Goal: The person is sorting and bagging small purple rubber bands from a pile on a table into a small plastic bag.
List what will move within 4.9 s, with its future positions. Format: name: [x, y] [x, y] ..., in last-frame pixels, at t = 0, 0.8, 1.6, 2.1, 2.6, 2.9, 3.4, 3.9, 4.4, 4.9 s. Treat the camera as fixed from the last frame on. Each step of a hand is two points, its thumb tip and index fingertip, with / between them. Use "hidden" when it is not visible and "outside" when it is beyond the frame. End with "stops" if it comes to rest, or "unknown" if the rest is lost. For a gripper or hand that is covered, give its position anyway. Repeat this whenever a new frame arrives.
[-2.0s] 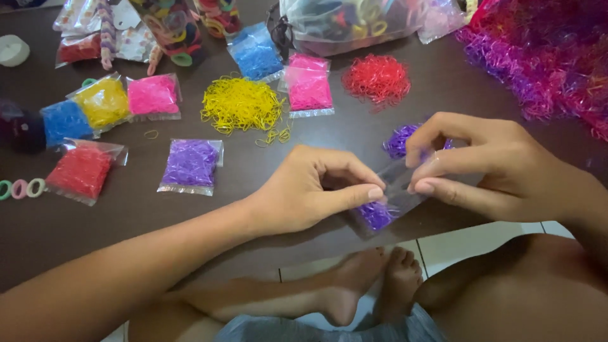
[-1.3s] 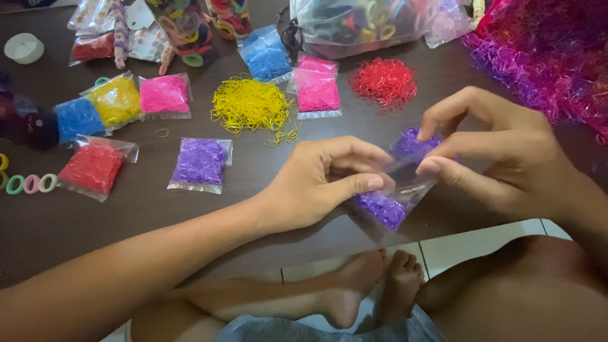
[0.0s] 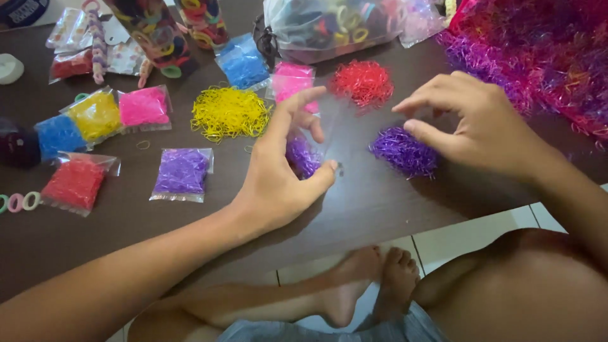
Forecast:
small clear plastic bag partly filled with purple rubber bands: [315, 147] [320, 156] [336, 169] [339, 168] [340, 173] [341, 172] [338, 167] [341, 169] [341, 169] [345, 172]
left hand: [328, 168]/[320, 92] [330, 177]/[334, 110] [338, 191]/[354, 131] [336, 194]/[354, 131] [332, 200]/[360, 134] [334, 200]/[360, 134] [337, 194]/[356, 129] [339, 196]/[359, 130] stops
right hand: [415, 129]/[403, 113] [419, 125]/[404, 112] [421, 117]/[421, 108] [401, 141]/[395, 134] [382, 166]/[381, 151] [422, 140]/[402, 140] [417, 123]/[401, 110] [408, 117]/[407, 110] [399, 148]/[397, 141] [385, 150]/[369, 141]

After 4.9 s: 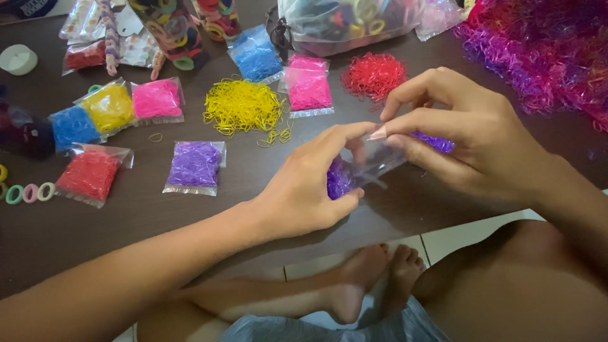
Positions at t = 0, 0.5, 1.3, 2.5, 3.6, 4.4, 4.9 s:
small clear plastic bag partly filled with purple rubber bands: [358, 167] [353, 176] [353, 181] [352, 179] [342, 158] [346, 159] [346, 162]
left hand: [351, 195]/[372, 127] [350, 198]/[377, 128] [350, 198]/[372, 140] [352, 200]/[376, 141] [348, 183]/[364, 117] [350, 185]/[368, 119] [350, 186]/[369, 120]
right hand: [400, 145]/[384, 136] [381, 205]/[349, 170] [373, 213]/[341, 179] [368, 191]/[357, 169] [459, 123]/[430, 112] [462, 139]/[459, 130] [459, 130]/[456, 118]

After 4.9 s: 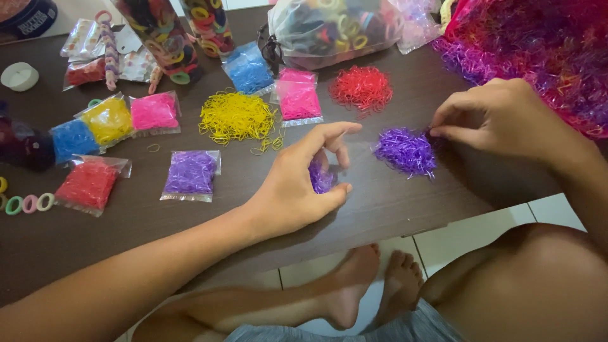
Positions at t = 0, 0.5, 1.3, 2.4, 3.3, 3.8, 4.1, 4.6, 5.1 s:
small clear plastic bag partly filled with purple rubber bands: [335, 169] [336, 170] [344, 174] [343, 189] stops
small purple rubber band: [428, 131] [419, 116] [372, 149] hidden hidden hidden hidden hidden hidden
left hand: [340, 192]/[356, 130] [340, 194]/[359, 131] [342, 201]/[361, 138] [348, 205]/[365, 150] [344, 206]/[358, 157] [346, 211]/[358, 156] [352, 209]/[362, 158] [347, 212]/[363, 159] [353, 212]/[368, 157]
right hand: [444, 138]/[440, 126] [439, 121]/[431, 107] [380, 153]/[381, 141] [373, 211]/[343, 190] [369, 217]/[334, 190] [360, 215]/[333, 194] [358, 213]/[334, 190] [367, 219]/[341, 195] [360, 211]/[342, 192]

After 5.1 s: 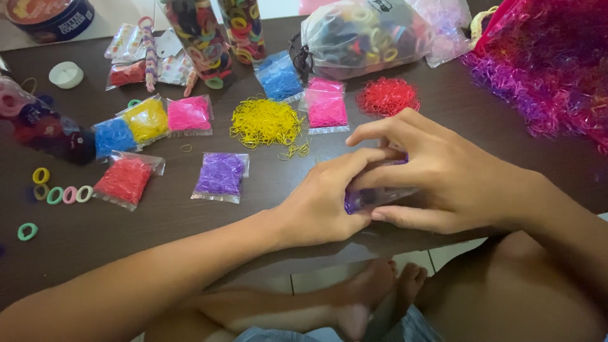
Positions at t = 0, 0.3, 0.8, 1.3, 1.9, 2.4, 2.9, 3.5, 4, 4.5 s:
small clear plastic bag partly filled with purple rubber bands: [368, 195] [365, 192] [379, 151] [377, 166] [366, 165] [367, 166] [369, 159] [370, 157] [374, 165] [368, 170]
left hand: [374, 213]/[392, 159] [366, 209]/[382, 158] [382, 194]/[369, 114] [388, 216]/[383, 137] [358, 191]/[371, 131] [358, 197]/[370, 131] [357, 191]/[371, 128] [359, 188]/[374, 126] [358, 188]/[383, 132] [355, 192]/[379, 137]
right hand: [382, 213]/[365, 193] [381, 204]/[361, 194] [415, 138]/[408, 138] [409, 156]/[400, 159] [402, 167]/[403, 162] [418, 160]/[404, 152] [466, 131]/[429, 120] [466, 147]/[459, 144] [471, 137]/[465, 127] [453, 154]/[453, 145]

